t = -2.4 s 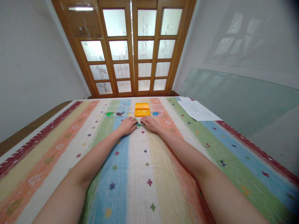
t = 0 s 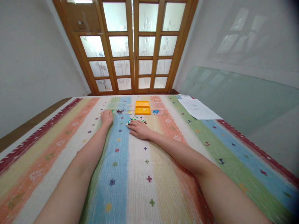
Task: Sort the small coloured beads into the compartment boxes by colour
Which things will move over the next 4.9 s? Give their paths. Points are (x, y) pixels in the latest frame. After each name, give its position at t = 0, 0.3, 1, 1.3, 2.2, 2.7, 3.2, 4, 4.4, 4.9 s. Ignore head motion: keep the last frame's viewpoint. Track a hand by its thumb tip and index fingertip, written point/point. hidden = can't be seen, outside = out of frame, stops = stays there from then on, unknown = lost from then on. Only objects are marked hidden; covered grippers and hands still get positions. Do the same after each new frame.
blue bead: hidden (128, 126) (145, 110) (156, 111) hidden hidden hidden hidden hidden hidden
dark red bead: hidden hidden hidden hidden (130, 118) (128, 117) (120, 111) hidden hidden hidden
left hand: (110, 111)/(113, 112) (110, 111)/(113, 112) (110, 110)/(111, 107) (115, 111)/(116, 107) (129, 119)/(132, 119) (127, 119)/(129, 120) (119, 111)/(120, 110) (127, 118)/(129, 118) (129, 119)/(131, 120) (138, 122)/(142, 122)
right hand: (130, 133)/(127, 128) (131, 131)/(126, 128) (146, 114)/(142, 111) (157, 110)/(155, 109) (149, 114)/(147, 115) (148, 115)/(146, 116) stops

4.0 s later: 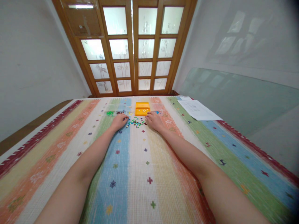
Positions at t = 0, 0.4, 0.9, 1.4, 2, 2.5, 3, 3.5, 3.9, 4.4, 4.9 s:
pink bead: hidden hidden hidden hidden (142, 121) (150, 114) (159, 111) hidden hidden hidden hidden
dark red bead: hidden hidden hidden hidden hidden hidden hidden hidden hidden (145, 125) (121, 112)
left hand: (127, 119)/(129, 120) (129, 120)/(131, 121) (138, 123)/(142, 123) (138, 126)/(142, 125) (136, 124)/(139, 124) (139, 126)/(142, 125) (142, 129)/(145, 126) (146, 133)/(149, 128) (146, 133)/(150, 128) (145, 129)/(148, 126) (122, 110)/(125, 109)
right hand: (147, 117)/(145, 118) (147, 117)/(145, 119) (147, 117)/(145, 119) (144, 123)/(142, 123) (143, 124)/(142, 124) (150, 117)/(149, 117) (158, 111)/(156, 108) (153, 115)/(150, 114) (151, 116)/(148, 116) stops

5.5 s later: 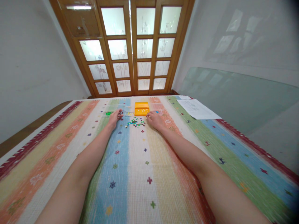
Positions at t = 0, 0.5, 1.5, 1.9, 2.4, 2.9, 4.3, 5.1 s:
blue bead: hidden hidden (132, 126) (147, 110) (153, 111) hidden hidden hidden
green bead: hidden hidden hidden hidden hidden (133, 119) (110, 112) hidden
white bead: hidden hidden hidden hidden hidden hidden (139, 121) (146, 111)
left hand: (120, 111)/(121, 110) (127, 119)/(129, 119) (127, 119)/(130, 119) (128, 119)/(130, 120) (132, 123)/(135, 121) (132, 121)/(135, 120) (112, 113)/(111, 109) (131, 122)/(132, 122)
right hand: (148, 117)/(146, 118) (135, 129)/(131, 124) (134, 130)/(130, 129) (148, 113)/(145, 110) (152, 113)/(151, 112) (149, 114)/(147, 114) (139, 123)/(137, 122) (147, 114)/(145, 111)

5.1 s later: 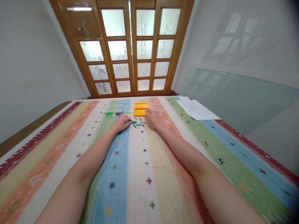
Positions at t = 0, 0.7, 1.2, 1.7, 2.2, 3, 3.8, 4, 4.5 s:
left hand: (131, 122)/(132, 123) (132, 124)/(133, 124) (127, 123)/(130, 123) (130, 124)/(130, 124) (127, 123)/(129, 124) (124, 121)/(128, 120) stops
right hand: (146, 115)/(144, 112) (144, 118)/(143, 115) (144, 118)/(143, 117) stops

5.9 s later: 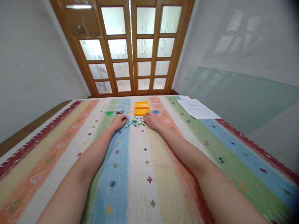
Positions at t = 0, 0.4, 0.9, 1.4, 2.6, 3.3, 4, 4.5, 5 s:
dark red bead: (126, 118) (123, 114) (119, 113) hidden hidden hidden hidden hidden hidden
yellow bead: hidden hidden hidden hidden hidden hidden hidden (138, 120) (130, 113)
left hand: (126, 121)/(127, 121) (123, 115)/(124, 115) (119, 111)/(120, 112) (115, 111)/(115, 111) (125, 116)/(129, 114) (133, 123)/(137, 120) (138, 123)/(140, 121) (138, 122)/(141, 123) (128, 113)/(134, 113)
right hand: (144, 119)/(143, 118) (144, 118)/(143, 119) (144, 118)/(143, 118) (144, 118)/(143, 117) (144, 118)/(143, 118) (142, 121)/(139, 122) (142, 119)/(140, 121) (155, 111)/(153, 113) (156, 111)/(153, 112)

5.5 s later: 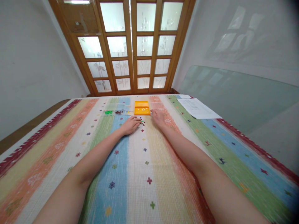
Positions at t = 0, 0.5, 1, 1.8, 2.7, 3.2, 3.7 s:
green bead: hidden hidden hidden (143, 123) (114, 109) (107, 111) hidden
left hand: (140, 124)/(143, 124) (140, 123)/(142, 124) (138, 122)/(141, 122) (144, 126)/(147, 124) (112, 108)/(117, 108) (103, 110)/(107, 109) (106, 110)/(108, 109)
right hand: (154, 111)/(150, 113) (151, 111)/(148, 113) (150, 111)/(147, 114) (149, 112)/(147, 114) (149, 112)/(146, 115) stops

